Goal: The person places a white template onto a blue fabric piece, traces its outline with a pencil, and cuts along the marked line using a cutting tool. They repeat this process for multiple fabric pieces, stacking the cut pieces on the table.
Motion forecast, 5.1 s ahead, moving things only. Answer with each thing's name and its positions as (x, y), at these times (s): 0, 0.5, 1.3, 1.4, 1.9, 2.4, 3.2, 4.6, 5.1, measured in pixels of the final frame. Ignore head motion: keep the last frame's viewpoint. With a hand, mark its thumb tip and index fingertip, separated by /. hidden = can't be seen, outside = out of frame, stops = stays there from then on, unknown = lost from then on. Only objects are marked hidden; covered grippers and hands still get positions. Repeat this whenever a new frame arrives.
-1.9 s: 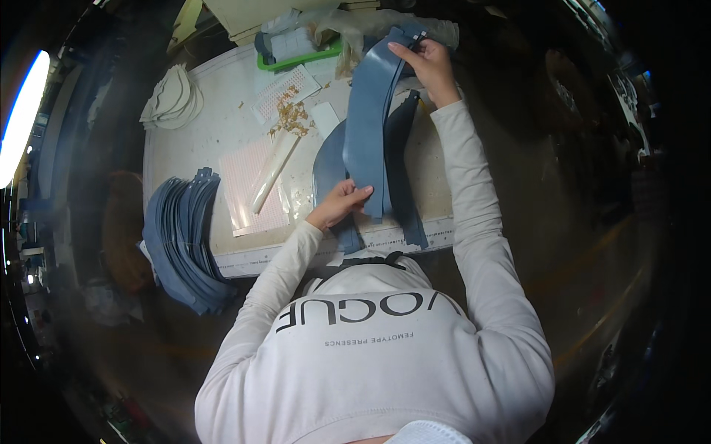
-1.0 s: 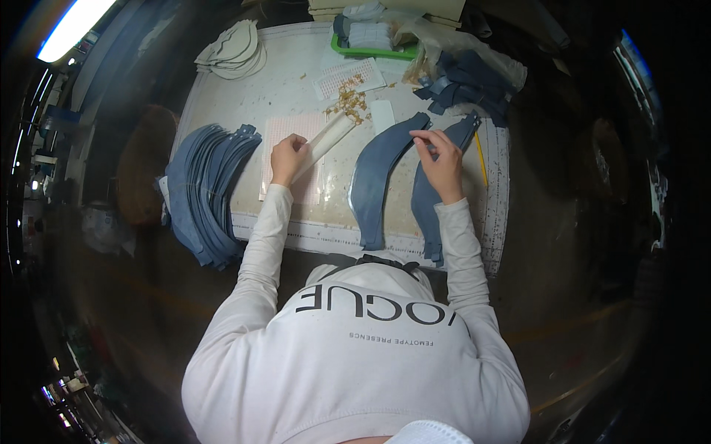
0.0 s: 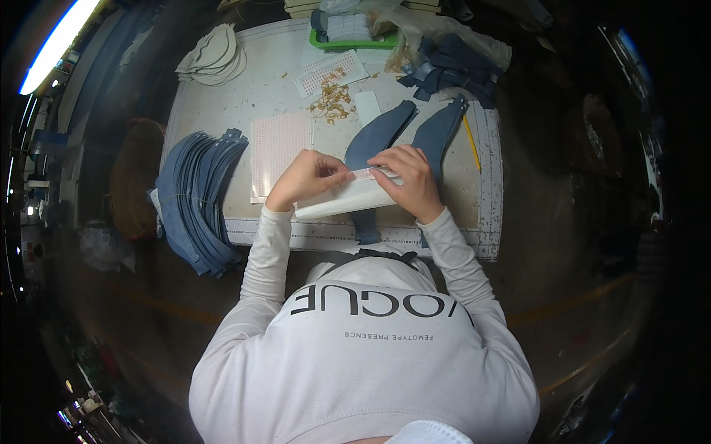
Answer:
stack of curved blue fabric pieces: (368, 145) (368, 145) (368, 145) (368, 145) (368, 145) (368, 145) (375, 171) stops
curled white sticker sheet: (347, 195) (349, 195) (348, 200) (348, 201) (347, 201) (342, 203) (304, 142) stops
left hand: (348, 177)/(347, 177) (349, 178)/(346, 179) (353, 182)/(351, 183) (352, 183)/(349, 184) (348, 184)/(347, 184) (344, 186)/(344, 183) (397, 119)/(399, 109) (400, 122)/(394, 110) (402, 125)/(396, 111)
right hand: (376, 173)/(377, 166) (377, 170)/(378, 165) (370, 176)/(363, 146) (372, 175)/(366, 145) (372, 179)/(360, 148) (361, 183)/(343, 155) (412, 107)/(416, 106) (402, 111)/(406, 109) (407, 112)/(414, 96)

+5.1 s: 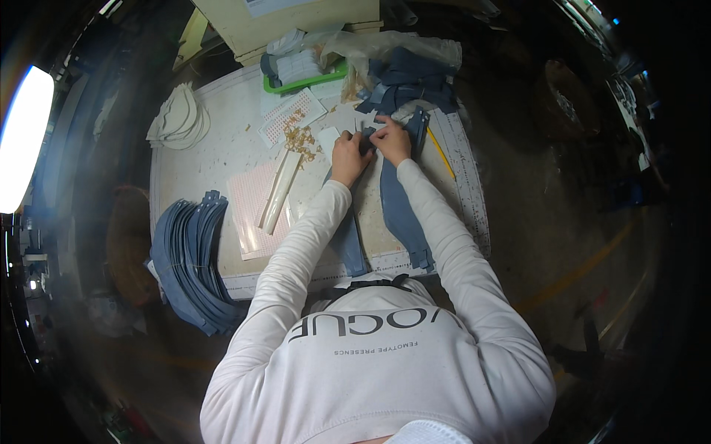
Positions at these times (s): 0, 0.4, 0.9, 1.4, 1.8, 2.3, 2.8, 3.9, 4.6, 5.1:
right hand: (372, 138)/(376, 120) (373, 132)/(376, 118) (375, 128)/(375, 114) (369, 135)/(372, 111) (368, 140)/(367, 117) (372, 131)/(378, 114) (379, 130)/(380, 116) (376, 136)/(375, 105) (379, 132)/(381, 131) (379, 139)/(380, 135)

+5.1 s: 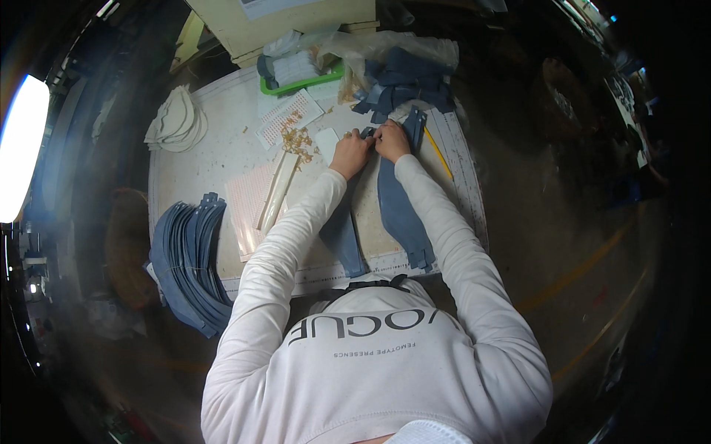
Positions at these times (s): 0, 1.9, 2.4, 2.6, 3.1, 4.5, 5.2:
stack of curved blue fabric pieces: (341, 213) (337, 191) (395, 196) (393, 164) stops
curled white sticker sheet: (277, 191) (277, 191) (277, 191) (277, 191) (282, 188) (333, 236) (331, 238)
left hand: (368, 150)/(371, 138) (330, 204)/(353, 203) (409, 218)/(413, 225) (384, 225)/(390, 227) (267, 200)/(260, 195) (321, 225)/(321, 223) (326, 222)/(326, 217)
right hand: (376, 139)/(377, 135) (337, 128)/(346, 114) (403, 110)/(416, 92) (414, 116)/(419, 97) (345, 189)/(342, 178) (337, 219)/(324, 197) (339, 213)/(320, 200)

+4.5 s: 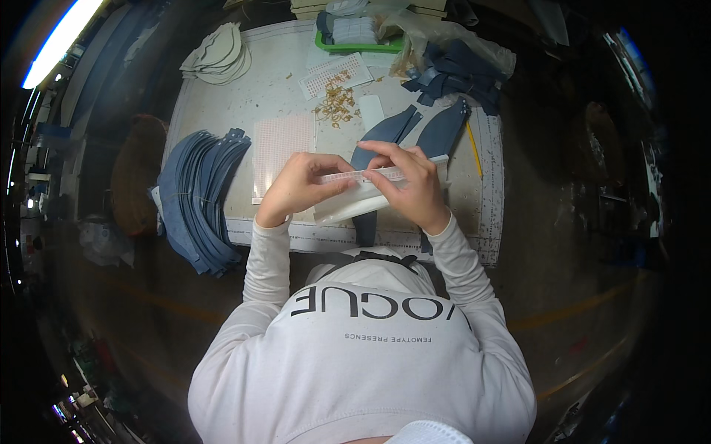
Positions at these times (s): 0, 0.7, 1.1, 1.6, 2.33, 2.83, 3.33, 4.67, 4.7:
bundle of curved blue fabric pieces: (371, 150) (371, 150) (371, 150) (371, 150) (371, 150) (385, 164) (382, 163) (385, 174) (386, 174)
curled white sticker sheet: (361, 194) (358, 197) (361, 193) (366, 196) (315, 112) stops
left hand: (352, 180)/(351, 178) (356, 179)/(357, 176) (360, 172)/(358, 169) (360, 175)/(359, 175) (377, 113)/(380, 106) (403, 130)/(401, 117) (404, 133)/(399, 121) (398, 132)/(394, 123) (398, 133)/(394, 124)
right hand: (370, 177)/(366, 151) (374, 173)/(362, 152) (374, 167)/(364, 142) (377, 175)/(363, 152) (411, 110)/(416, 110) (413, 111)/(415, 112) (407, 120)/(409, 119) (495, 194)/(509, 181) (497, 207)/(511, 193)

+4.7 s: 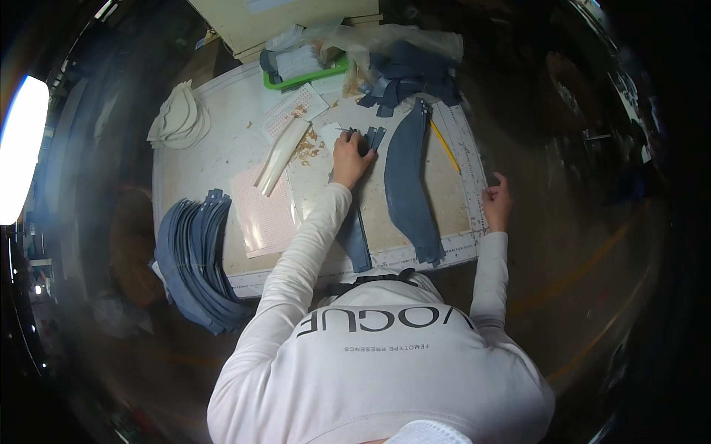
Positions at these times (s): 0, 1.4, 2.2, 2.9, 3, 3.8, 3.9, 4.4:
bundle of curved blue fabric pieces: (354, 209) (385, 173) (409, 174) (390, 182) (363, 175) (219, 280) (223, 272) (315, 220)
left hand: (367, 149)/(361, 141) (366, 134)/(375, 116) (387, 157)/(378, 167) (387, 158)/(391, 158) (354, 159)/(369, 153) (207, 280)/(221, 259) (212, 271)/(229, 255) (294, 214)/(317, 201)
right hand: (484, 192)/(494, 174) (378, 205)/(398, 159) (411, 202)/(425, 182) (417, 171)/(414, 164) (414, 150)/(411, 147) (316, 113)/(318, 110) (323, 124)/(323, 119) (356, 190)/(318, 185)

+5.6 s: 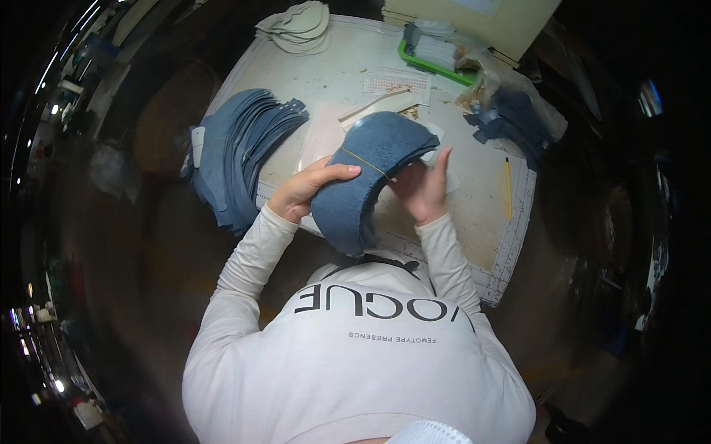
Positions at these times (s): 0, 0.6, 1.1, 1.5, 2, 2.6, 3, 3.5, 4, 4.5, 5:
bundle of curved blue fabric pieces: (363, 166) (203, 127) (212, 139) (212, 131) stops
yellow pencil: (508, 189) (508, 189) (508, 189) (508, 189) (508, 189) (508, 189) (508, 189) (509, 197) (509, 198) (478, 150) (470, 176)
white rounded card: (436, 186) (436, 186) (436, 186) (437, 185) (421, 186) (418, 114) (407, 120) stops
white rounded card: hidden hidden hidden hidden hidden (446, 166) (441, 187) (403, 170) (423, 152) (405, 148) (406, 146)
small white tag: hidden hidden hidden hidden hidden hidden hidden (475, 142) (475, 142) (475, 142) (458, 151)
yellow rubber band: (367, 163) (198, 125) (216, 125) stops
left hand: (355, 167)/(367, 162) (196, 214)/(214, 201) (202, 183)/(202, 187) (277, 148)/(265, 134) (414, 173)/(411, 178) (440, 127)/(430, 116) (445, 176)/(433, 175) (402, 167)/(396, 164) (456, 172)/(463, 150) (441, 188)/(449, 168) (430, 189)/(438, 170)
right hand: (444, 145)/(395, 141) (208, 65)/(214, 59) (407, 93)/(405, 85) (451, 180)/(462, 165) (429, 188)/(432, 185) (457, 164)/(462, 163) (447, 163)/(438, 174) (487, 160)/(501, 150) (515, 184)/(503, 180) (481, 137)/(466, 135) (443, 148)/(447, 159)

